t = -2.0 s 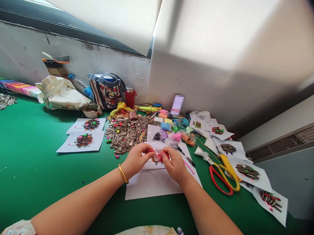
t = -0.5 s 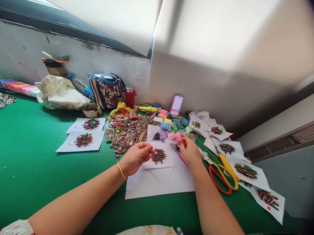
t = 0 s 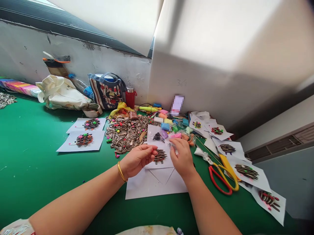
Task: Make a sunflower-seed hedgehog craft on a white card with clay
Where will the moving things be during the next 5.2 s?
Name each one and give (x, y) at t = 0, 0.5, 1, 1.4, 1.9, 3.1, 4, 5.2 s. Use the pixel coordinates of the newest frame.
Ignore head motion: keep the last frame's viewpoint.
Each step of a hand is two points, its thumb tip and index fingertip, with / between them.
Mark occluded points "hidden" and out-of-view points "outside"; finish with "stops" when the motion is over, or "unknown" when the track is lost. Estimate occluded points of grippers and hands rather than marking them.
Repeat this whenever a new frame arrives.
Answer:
small red clay ball: (155, 152) (155, 153) (155, 154) (155, 155) hidden hidden (145, 156) (168, 149)
left hand: (155, 149)/(156, 148) (157, 152)/(155, 157) (158, 153)/(160, 155) (158, 150)/(158, 162) (159, 152)/(159, 161) (133, 136)/(152, 137) (138, 137)/(155, 139) (150, 142)/(152, 148)
right hand: (173, 148)/(169, 140) (154, 159)/(154, 151) (158, 157)/(153, 146) (157, 156)/(154, 154) (158, 157)/(155, 154) (142, 175)/(140, 155) (149, 163)/(143, 155) (169, 150)/(166, 147)

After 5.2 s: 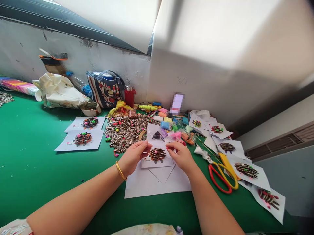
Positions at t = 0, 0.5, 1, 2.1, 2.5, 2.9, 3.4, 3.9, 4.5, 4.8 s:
red clay in clear plastic bag: (182, 142) (182, 142) (182, 142) (180, 142) (181, 139) (162, 152) (160, 152) (161, 154) stops
small red clay ball: (167, 148) (163, 153) (162, 153) (162, 153) (162, 153) hidden hidden hidden hidden hidden
left hand: (149, 141)/(151, 147) (149, 142)/(151, 147) (147, 140)/(149, 144) (147, 140)/(149, 145) (150, 143)/(150, 146) (155, 150)/(156, 149) (157, 152)/(160, 150) (157, 153)/(158, 153) (154, 154)/(156, 154) (157, 157)/(161, 155)
right hand: (169, 149)/(166, 146) (163, 153)/(162, 153) (162, 153)/(161, 153) (185, 142)/(180, 137) (185, 140)/(182, 140) (167, 150)/(162, 149) (164, 152)/(160, 152) (161, 155)/(158, 152) (162, 155)/(160, 155) (162, 156)/(160, 156)

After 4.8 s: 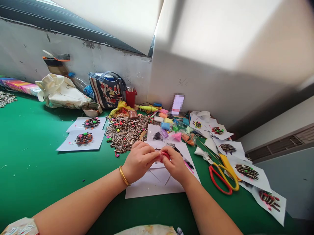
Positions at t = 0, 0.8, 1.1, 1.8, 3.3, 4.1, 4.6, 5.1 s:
red clay in clear plastic bag: (163, 155) (162, 156) (163, 153) (165, 151) (187, 145) stops
left hand: (158, 158)/(162, 155) (156, 155)/(157, 157) (152, 145)/(153, 144) (154, 148)/(153, 150) (152, 144)/(157, 146) (134, 136)/(153, 138) stops
right hand: (163, 156)/(161, 156) (163, 154)/(161, 156) (166, 151)/(164, 152) (167, 149)/(165, 150) (160, 152)/(157, 151) (141, 171)/(138, 154) (142, 173)/(138, 156) (143, 169)/(140, 157)

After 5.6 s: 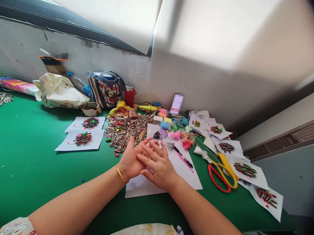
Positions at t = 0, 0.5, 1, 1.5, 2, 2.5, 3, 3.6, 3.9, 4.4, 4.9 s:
small red clay ball: hidden (143, 158) (143, 160) (168, 148) (161, 156) stops
left hand: (134, 135)/(152, 137) (134, 135)/(151, 136) (138, 137)/(155, 139) (131, 132)/(145, 134) (133, 135)/(144, 139) stops
right hand: (142, 171)/(139, 157) (150, 162)/(143, 156) (146, 164)/(143, 161) (169, 149)/(168, 147) (162, 156)/(161, 156) (160, 158)/(159, 156) (161, 156)/(160, 156) (160, 156)/(159, 156) (161, 157)/(159, 155) (160, 155)/(158, 156) (176, 143)/(173, 144)

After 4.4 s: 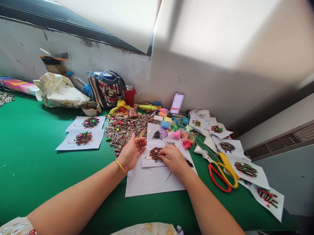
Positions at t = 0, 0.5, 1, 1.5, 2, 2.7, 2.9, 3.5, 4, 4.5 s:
green clay in clear plastic bag: (178, 123) (178, 123) (178, 123) (178, 123) (178, 123) (177, 124) (177, 124) (163, 150) (161, 152) (161, 155)
left hand: (134, 134)/(144, 139) (134, 134)/(144, 139) (134, 134)/(145, 139) (134, 134)/(145, 139) (137, 135)/(145, 139) (138, 135)/(145, 139) (141, 135)/(146, 139) (154, 149)/(153, 148) (156, 151)/(159, 151) (157, 156)/(160, 153)
right hand: (160, 155)/(158, 155) (176, 142)/(173, 143) (187, 137)/(186, 139) (194, 137)/(191, 142) (195, 142)/(193, 141) (175, 126)/(174, 131) (176, 125)/(177, 126) (163, 152)/(163, 144) (157, 155)/(158, 149) (160, 155)/(156, 156)

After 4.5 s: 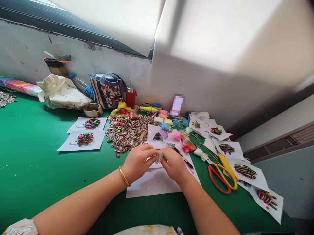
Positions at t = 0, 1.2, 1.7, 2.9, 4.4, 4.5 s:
green clay in clear plastic bag: (162, 156) (162, 156) (173, 149) (184, 138) stops
left hand: (158, 157)/(161, 155) (156, 155)/(158, 157) (153, 146)/(154, 145) (160, 154)/(155, 158) (150, 141)/(163, 143) (148, 140)/(162, 142)
right hand: (161, 157)/(157, 157) (162, 158)/(159, 156) (171, 149)/(171, 145) (154, 159)/(154, 155) (161, 153)/(158, 142) (160, 154)/(158, 142)

